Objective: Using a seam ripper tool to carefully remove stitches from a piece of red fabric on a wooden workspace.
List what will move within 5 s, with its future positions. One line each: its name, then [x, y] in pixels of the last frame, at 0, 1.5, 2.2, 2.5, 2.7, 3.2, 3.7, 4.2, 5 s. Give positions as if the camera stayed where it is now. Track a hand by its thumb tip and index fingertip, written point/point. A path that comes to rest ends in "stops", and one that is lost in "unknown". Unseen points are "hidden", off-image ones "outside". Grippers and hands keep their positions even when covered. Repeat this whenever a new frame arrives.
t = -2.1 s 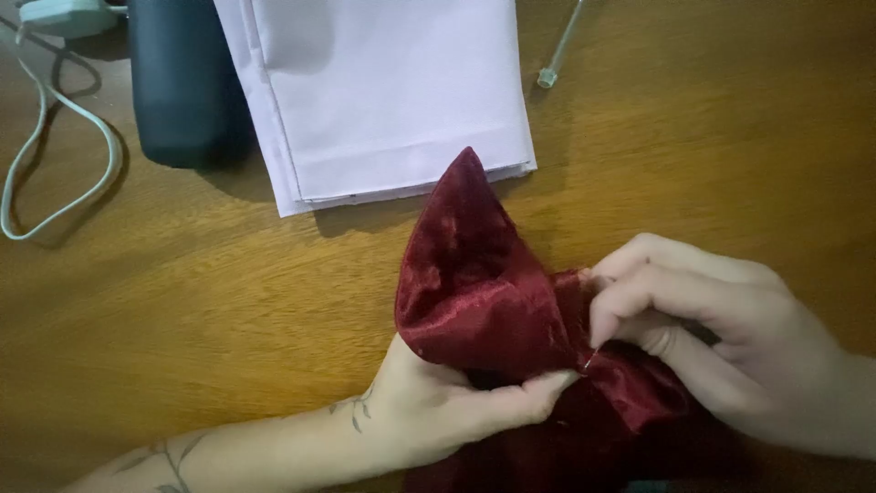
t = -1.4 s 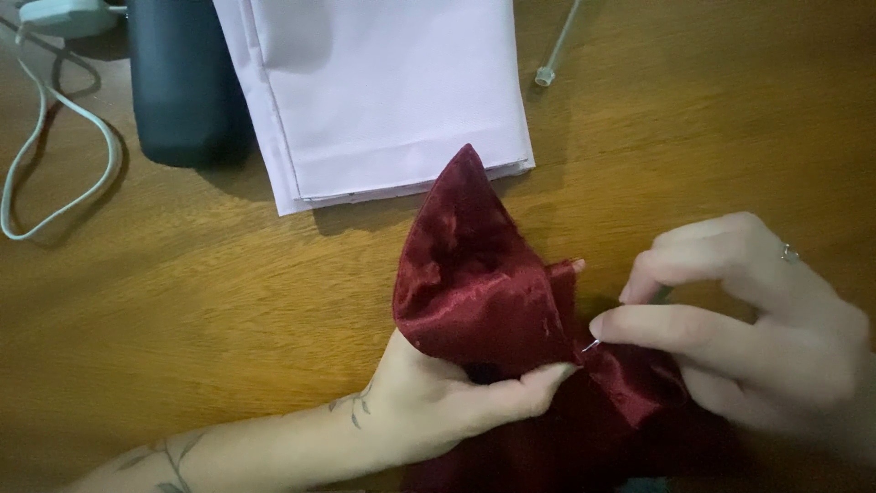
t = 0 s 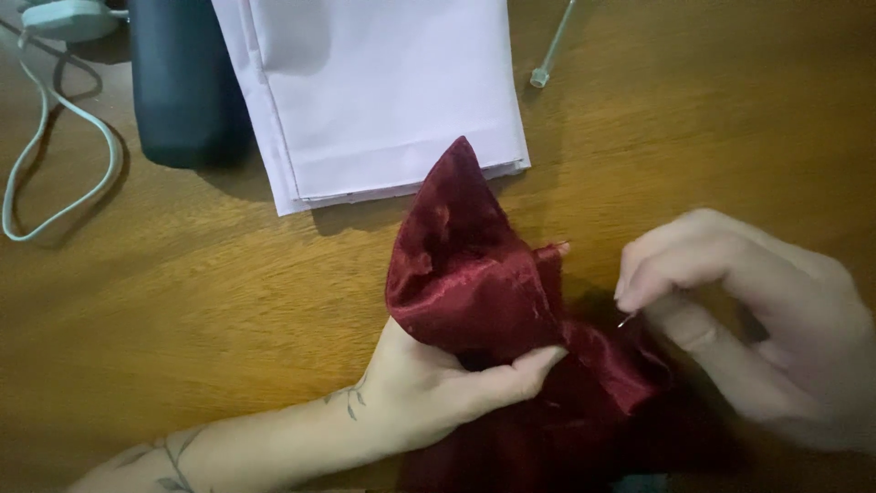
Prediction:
green-handled seam ripper: [671, 294] [656, 327] [688, 377] [676, 381] [724, 360] [698, 355] [664, 347] [685, 350] [676, 351]
left hand: [557, 352]/[553, 267] [556, 359]/[556, 268] [559, 355]/[547, 296] [564, 357]/[555, 302] [563, 357]/[547, 303] [556, 351]/[540, 345] [558, 358]/[547, 329] [558, 362]/[559, 317] [558, 360]/[551, 333]
right hand: [650, 297]/[628, 304] [633, 324]/[613, 343] [608, 337]/[578, 301] [602, 331]/[589, 319] [644, 314]/[641, 316] [721, 318]/[628, 284] [635, 365]/[585, 327] [617, 364]/[670, 398] [616, 369]/[655, 405]

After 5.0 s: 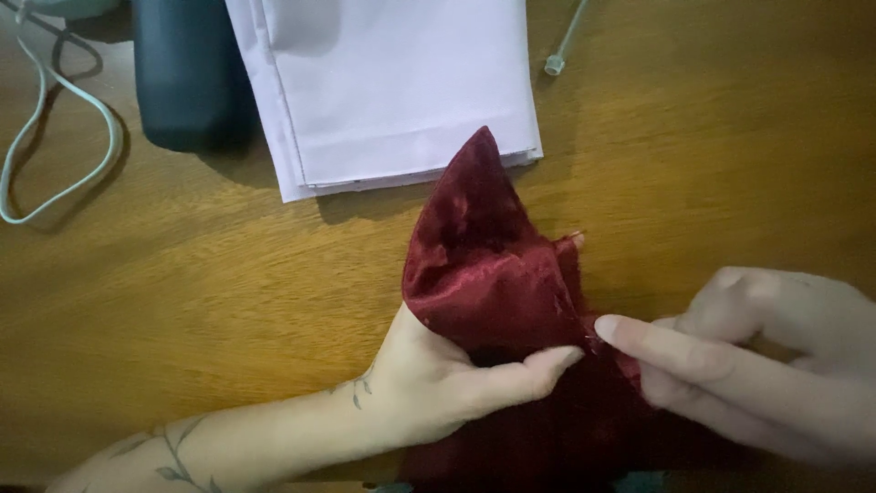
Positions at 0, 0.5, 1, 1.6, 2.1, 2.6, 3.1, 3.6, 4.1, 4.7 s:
dark red satin fabric: [539, 337] [538, 337] [537, 338] [540, 342] [556, 338] [555, 353] [562, 355] [561, 354] [565, 416] [567, 379]
green-handled seam ripper: [691, 348] [688, 349] [674, 345] [662, 347] [716, 338] [683, 331] [710, 330] [738, 328] [770, 326] [787, 323]
left hand: [570, 355]/[563, 327] [567, 357]/[557, 317] [570, 361]/[565, 328] [571, 353]/[565, 306] [584, 366]/[579, 324] [571, 362]/[570, 292] [563, 324]/[563, 253] [560, 328]/[570, 266] [577, 372]/[572, 314] [532, 318]/[540, 299]
right hand: [629, 365]/[667, 402] [604, 331]/[758, 395] [629, 348]/[604, 326] [588, 335]/[582, 308] [644, 313]/[641, 285] [641, 323]/[654, 373] [737, 153]/[740, 174] outside [611, 346]/[606, 341] [666, 313]/[677, 332]

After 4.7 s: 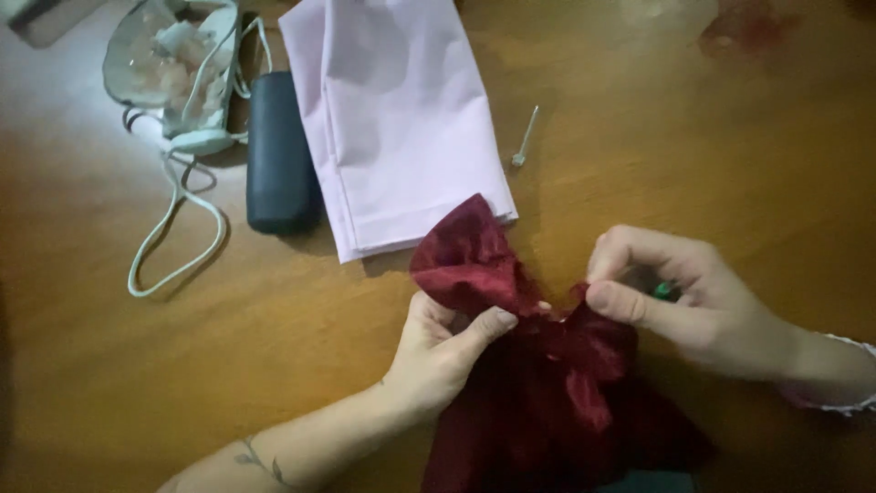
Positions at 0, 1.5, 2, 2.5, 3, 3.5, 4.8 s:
dark red satin fabric: [541, 349] [532, 358] [527, 358] [531, 353] [533, 354] [523, 343] [557, 353]
green-handled seam ripper: [662, 290] [646, 337] [628, 288] [601, 295] hidden hidden [630, 298]
left hand: [513, 310]/[518, 299] [538, 338]/[536, 319] [538, 347]/[532, 319] [537, 342]/[534, 318] [538, 342]/[529, 318] [528, 316]/[516, 291] [517, 302]/[551, 283]
right hand: [592, 294]/[606, 309] [605, 378]/[594, 359] [616, 312]/[583, 315] [588, 311]/[563, 295] [606, 310]/[593, 340] [583, 425]/[577, 304] [590, 307]/[589, 325]

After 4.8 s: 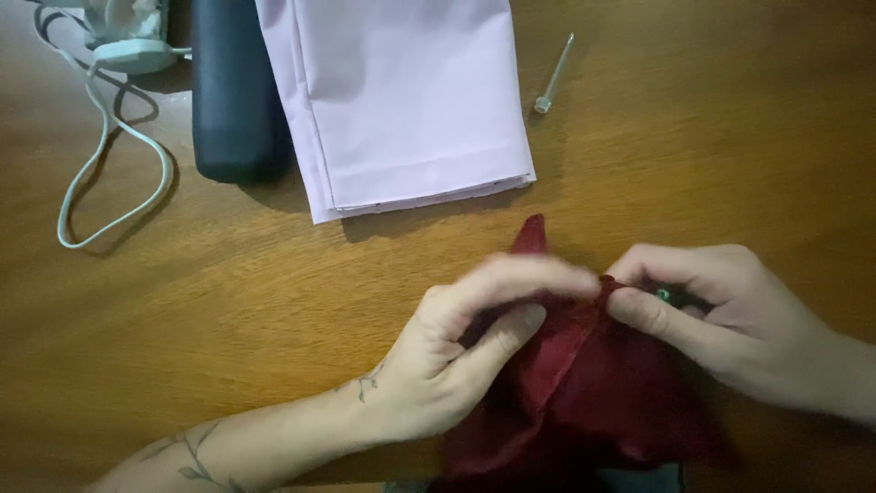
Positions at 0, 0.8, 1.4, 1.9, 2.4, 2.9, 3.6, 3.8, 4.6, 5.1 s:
dark red satin fabric: [575, 363] [572, 346] [566, 358] [581, 359] [579, 361] [579, 367] [558, 345] stops
green-handled seam ripper: [665, 296] [672, 284] [685, 383] [699, 363] [711, 334] [722, 306] [649, 371] [658, 386] [711, 399] [662, 383]
left hand: [538, 307]/[585, 285] [569, 372]/[573, 276] [580, 390]/[589, 286] [584, 392]/[593, 286] [580, 379]/[597, 305] [584, 399]/[595, 341] [567, 361]/[574, 301] [567, 361]/[576, 302] [568, 364]/[577, 307] [569, 362]/[582, 310]
right hand: [614, 304]/[608, 321] [667, 268]/[634, 285] [638, 351]/[595, 343] [646, 332]/[638, 367] [650, 329]/[638, 364] [709, 317]/[657, 306] [616, 367]/[607, 357] [619, 378]/[618, 377] [661, 386]/[735, 389] [619, 368]/[642, 374]

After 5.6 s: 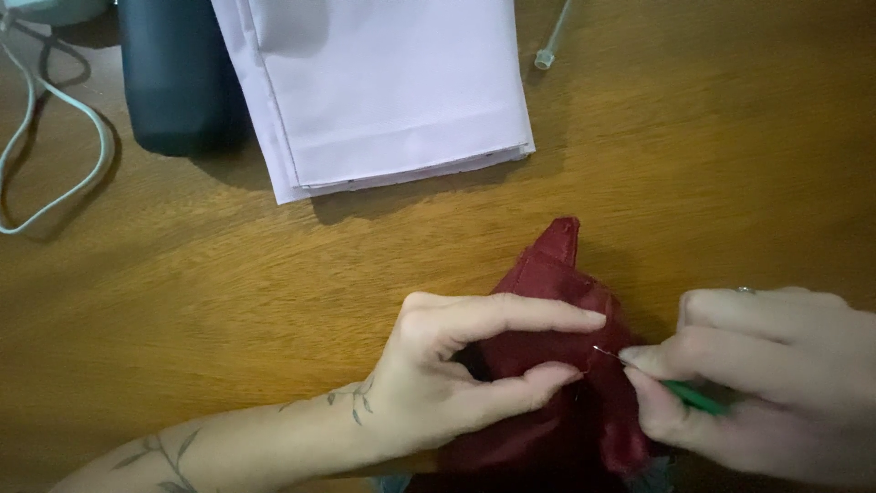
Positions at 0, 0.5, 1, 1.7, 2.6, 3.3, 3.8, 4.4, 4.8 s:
dark red satin fabric: [564, 356] [563, 356] [562, 356] [564, 357] [566, 358] [565, 356] [570, 366] [557, 387] [569, 399]
green-handled seam ripper: [671, 385] [670, 393] [665, 391] [673, 401] [668, 389] [666, 385] [673, 406] [700, 414] [678, 383]
left hand: [574, 375]/[590, 319] [574, 377]/[590, 317] [575, 377]/[589, 317] [573, 377]/[591, 322] [578, 376]/[592, 315] [579, 376]/[595, 311] [577, 381]/[597, 326] [574, 369]/[591, 298] [585, 390]/[589, 310]
right hand: [626, 371]/[645, 370] [630, 368]/[648, 383] [625, 368]/[644, 380] [611, 377]/[627, 388] [627, 358]/[662, 384] [622, 357]/[644, 371] [618, 390]/[636, 382] [623, 407]/[671, 430] [628, 356]/[670, 377]

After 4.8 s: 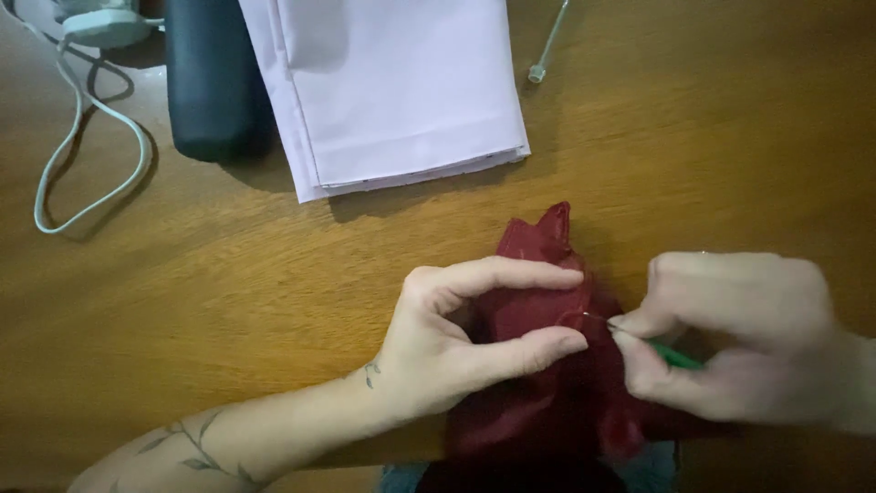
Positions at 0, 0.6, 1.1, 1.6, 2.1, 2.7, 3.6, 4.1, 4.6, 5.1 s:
dark red satin fabric: [558, 359] [554, 345] [556, 345] [556, 347] [556, 351] [567, 353] [578, 350] [585, 366] [591, 370] [600, 361]
green-handled seam ripper: [657, 349] [647, 351] [645, 347] [644, 353] [638, 365] [645, 324] hidden hidden hidden hidden
left hand: [571, 349]/[574, 282] [567, 335]/[572, 291] [569, 332]/[574, 290] [565, 335]/[575, 293] [564, 339]/[576, 302] [571, 336]/[572, 255] [568, 336]/[582, 273] [582, 358]/[597, 290] [581, 358]/[578, 342] [586, 361]/[590, 304]
right hand: [613, 328]/[650, 345] [612, 324]/[634, 345] [606, 324]/[628, 342] [599, 338]/[616, 344] [594, 368]/[615, 359] [593, 334]/[576, 278] [612, 287]/[613, 315] [676, 164]/[670, 187] unknown

